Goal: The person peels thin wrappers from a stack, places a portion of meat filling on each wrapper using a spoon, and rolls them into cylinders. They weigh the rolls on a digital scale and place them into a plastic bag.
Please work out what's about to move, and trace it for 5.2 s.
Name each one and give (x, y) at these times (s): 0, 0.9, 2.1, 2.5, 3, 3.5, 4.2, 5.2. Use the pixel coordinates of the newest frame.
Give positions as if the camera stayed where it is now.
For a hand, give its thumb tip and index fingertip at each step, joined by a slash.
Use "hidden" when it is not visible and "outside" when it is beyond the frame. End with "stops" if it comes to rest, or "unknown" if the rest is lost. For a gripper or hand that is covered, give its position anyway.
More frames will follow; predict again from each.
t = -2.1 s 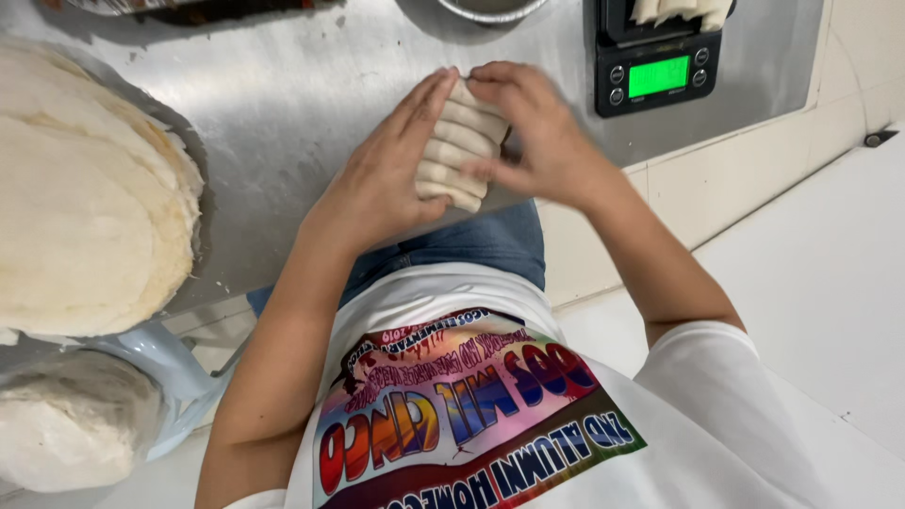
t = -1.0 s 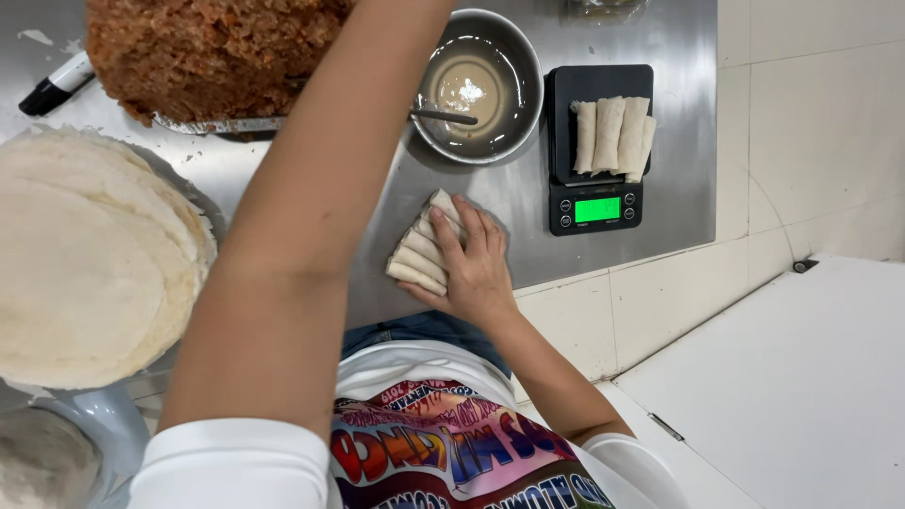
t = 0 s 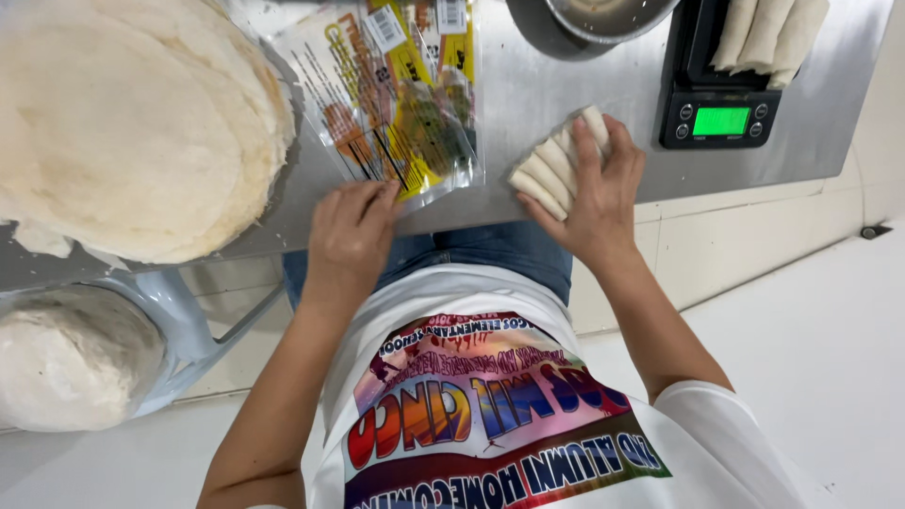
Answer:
bunch of spring rolls: (560, 164) (589, 138) (598, 132) (594, 133) (606, 145) (523, 233) (502, 212) (498, 176)
printed plastic bag: (371, 106) (367, 89) (367, 89) (367, 89) (384, 143) (433, 90) (427, 96) (425, 111)
printed plastic bag: (441, 85) (442, 23) hidden outside hidden hidden hidden hidden
left hand: (399, 209)/(398, 191) (457, 83)/(447, 57) unknown
right hand: (517, 199)/(577, 129) (541, 171)/(613, 106) (546, 169)/(622, 100) (547, 176)/(619, 105) (571, 179)/(632, 111) (503, 301)/(509, 196) (480, 274)/(491, 185) (460, 206)/(503, 175)

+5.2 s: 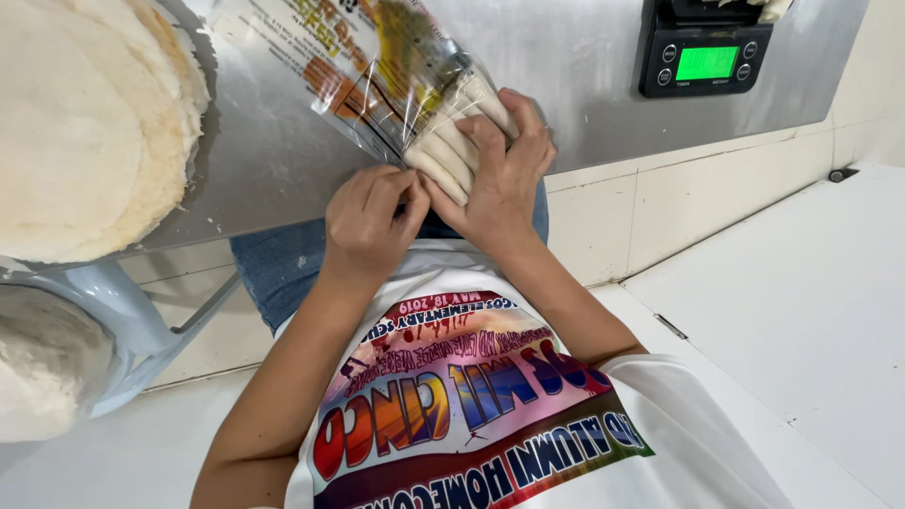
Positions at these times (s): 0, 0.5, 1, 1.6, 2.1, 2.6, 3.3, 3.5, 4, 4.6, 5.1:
bunch of spring rolls: (460, 139) (456, 132) (412, 137) (392, 151) (433, 161) (440, 153) (400, 129) (379, 140) (383, 135) (381, 106) (414, 106)
printed plastic bag: (365, 64) (376, 61) (385, 48) (390, 56) (396, 75) (397, 69) (372, 65) (347, 72) (350, 71) (358, 66) (393, 66)
left hand: (410, 181)/(410, 189) (410, 183)/(412, 180) (380, 209)/(346, 165) (428, 189)/(346, 130) (411, 229)/(395, 200) (417, 210)/(412, 199) (389, 220)/(397, 212) (372, 225)/(358, 205) (452, 192)/(429, 164) (436, 145)/(421, 161) (408, 168)/(390, 173)
right hand: (419, 176)/(466, 137) (424, 187)/(480, 125) (479, 154)/(491, 128) (453, 171)/(448, 176) (431, 223)/(451, 170) (434, 204)/(455, 151) (400, 187)/(441, 140) (429, 210)/(440, 151) (463, 174)/(458, 168) (468, 179)/(466, 186) (501, 165)/(498, 156)

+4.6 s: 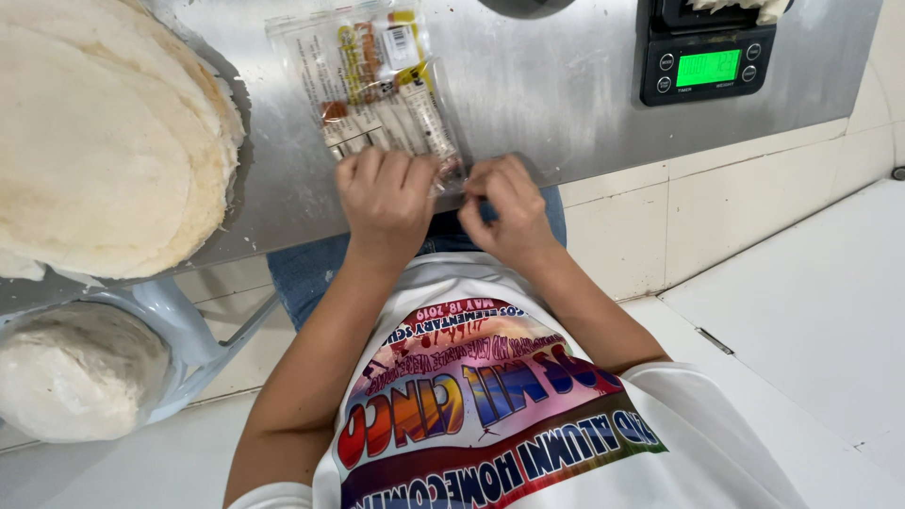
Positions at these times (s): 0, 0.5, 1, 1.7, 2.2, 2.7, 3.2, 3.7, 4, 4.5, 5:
bunch of spring rolls: (389, 134) (418, 133) (371, 164) (379, 149) (390, 147) (410, 146) (368, 144) (337, 121) (340, 114) (321, 121) (325, 83)
printed plastic bag: (368, 102) (397, 99) (348, 124) (349, 121) (368, 124) (382, 127) (352, 136) (333, 126) (338, 126) (328, 139) (334, 107)
left hand: (440, 166)/(427, 181) (415, 188)/(398, 193) (398, 247)/(342, 218) (421, 224)/(424, 170) (439, 212)/(434, 196) (415, 213)/(411, 205) (391, 250)/(393, 245) (385, 155)/(386, 169) (364, 206)/(365, 214) (367, 198)/(358, 189) (369, 118)/(374, 140)
right hand: (471, 195)/(469, 202) (502, 181)/(496, 173) (390, 203)/(362, 172) (462, 177)/(453, 172) (482, 195)/(476, 198) (491, 197)/(473, 203) (383, 190)/(390, 166) (439, 198)/(435, 205) (424, 199)/(399, 187) (413, 183)/(381, 164) (438, 171)/(414, 161)

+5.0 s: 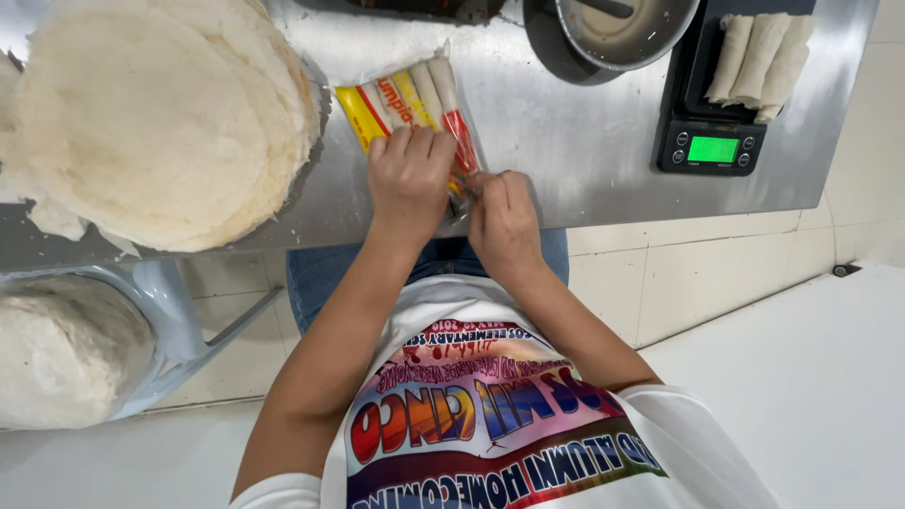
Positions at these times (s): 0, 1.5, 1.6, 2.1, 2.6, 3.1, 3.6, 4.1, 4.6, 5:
bunch of spring rolls: (406, 106) (392, 121) stops
printed plastic bag: (410, 127) (406, 150) (396, 144) stops
spring roll: (759, 58) (808, 58) (800, 56) (647, 190) (587, 194) stops
spring roll: (730, 58) (730, 58) (730, 58) (730, 58) (605, 164) (577, 180) stops
spring roll: hidden hidden hidden (799, 68) (799, 68) (799, 68) (712, 97) (621, 156) stops
spring roll: (786, 59) (786, 59) (786, 59) (786, 59) (786, 59) (786, 59) (786, 59) (786, 59) (634, 139) (623, 146)
left hand: (443, 142)/(441, 161) (454, 262)/(457, 204) (522, 242)/(534, 199) (622, 187)/(634, 182) (560, 209)/(574, 174) (556, 203)/(573, 152) (555, 206)/(560, 192) (553, 206)/(570, 150) (553, 206)/(576, 148) (553, 207)/(583, 143)
right hand: (487, 198)/(471, 185) (762, 91)/(795, 71) (763, 91)/(794, 66) (648, 177)/(638, 168) (626, 185)/(628, 155) (635, 169)/(626, 163) (696, 138)/(710, 109) (642, 149)/(635, 138) (635, 167)/(632, 137) (687, 129)/(676, 120)

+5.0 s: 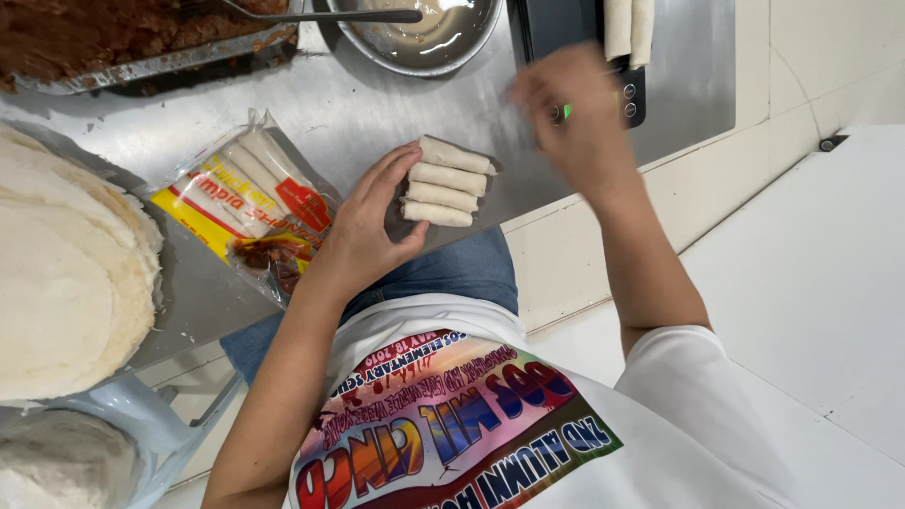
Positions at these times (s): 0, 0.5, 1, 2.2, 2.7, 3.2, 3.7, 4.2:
bunch of spring rolls: (238, 184) (238, 184) (238, 184) (238, 184) (255, 176) (256, 170) (257, 176) (256, 187)
printed plastic bag: (252, 208) (252, 208) (252, 208) (252, 208) (272, 209) (273, 212) (271, 219) (286, 227)
spring roll: (437, 215) (438, 213) (438, 213) (423, 213) (426, 220) (366, 388) (351, 335) (368, 294)
spring roll: (441, 197) (443, 196) (442, 197) (417, 199) (419, 213) (349, 383) (340, 327) (363, 287)
spring roll: (447, 178) (449, 177) (449, 179) (409, 185) (408, 210) (321, 390) (318, 331) (350, 291)
spring roll: (455, 156) (453, 154) (458, 162) (361, 203) (327, 277) (225, 479) (239, 419) hidden
spring roll: (617, 28) (478, 130) (460, 137) (427, 146) (424, 172) (334, 338) hidden hidden
spring roll: (642, 33) (642, 33) (651, 27) (392, 152) (371, 217) (272, 400) hidden hidden
left hand: (424, 228)/(424, 158) (426, 229)/(422, 152) (425, 229)/(426, 139) (417, 233)/(408, 147) (301, 288)/(298, 279) (281, 304)/(283, 299) (295, 322)/(292, 325) (341, 314)/(339, 323)
right hand: (536, 103)/(517, 99) (499, 148)/(479, 118) (626, 37)/(652, 20) (409, 226)/(421, 156) (405, 242)/(415, 171) (355, 411)/(326, 338) (343, 354)/(337, 291) (355, 300)/(369, 253)

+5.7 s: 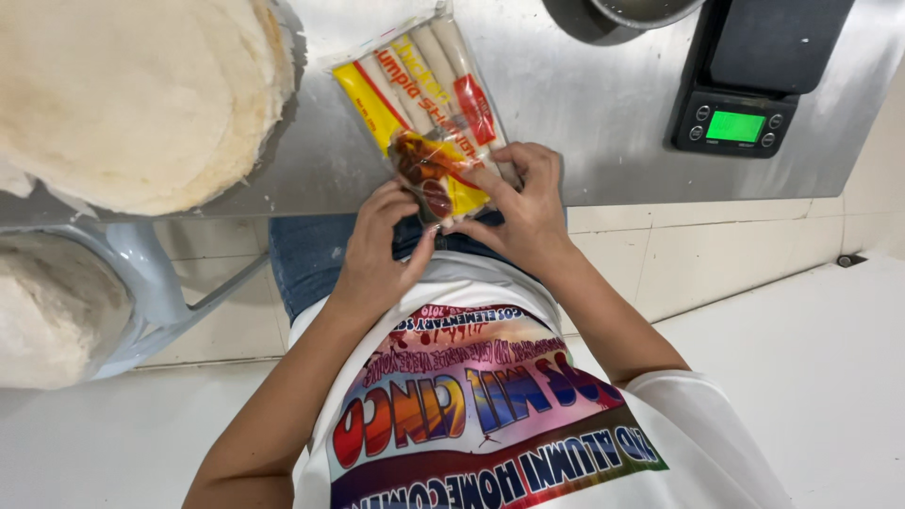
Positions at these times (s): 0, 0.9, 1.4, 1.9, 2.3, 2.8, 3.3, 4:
printed plastic bag: (424, 120) (412, 123) (586, 170) outside outside outside outside hidden
thin round wrapper: (127, 88) (127, 88) (127, 88) (127, 88) (127, 88) (151, 59) (184, 101) (422, 160)
left hand: (434, 234)/(420, 216) (417, 227)/(407, 210) (764, 76)/(761, 78) outside outside (224, 93)/(145, 68) (279, 163)/(242, 145) (346, 217)/(353, 187)
right hand: (448, 225)/(464, 178) (476, 217)/(491, 210) (838, 56)/(832, 49) outside outside (471, 278)/(461, 252) (431, 281)/(424, 257) (472, 127)/(487, 110)

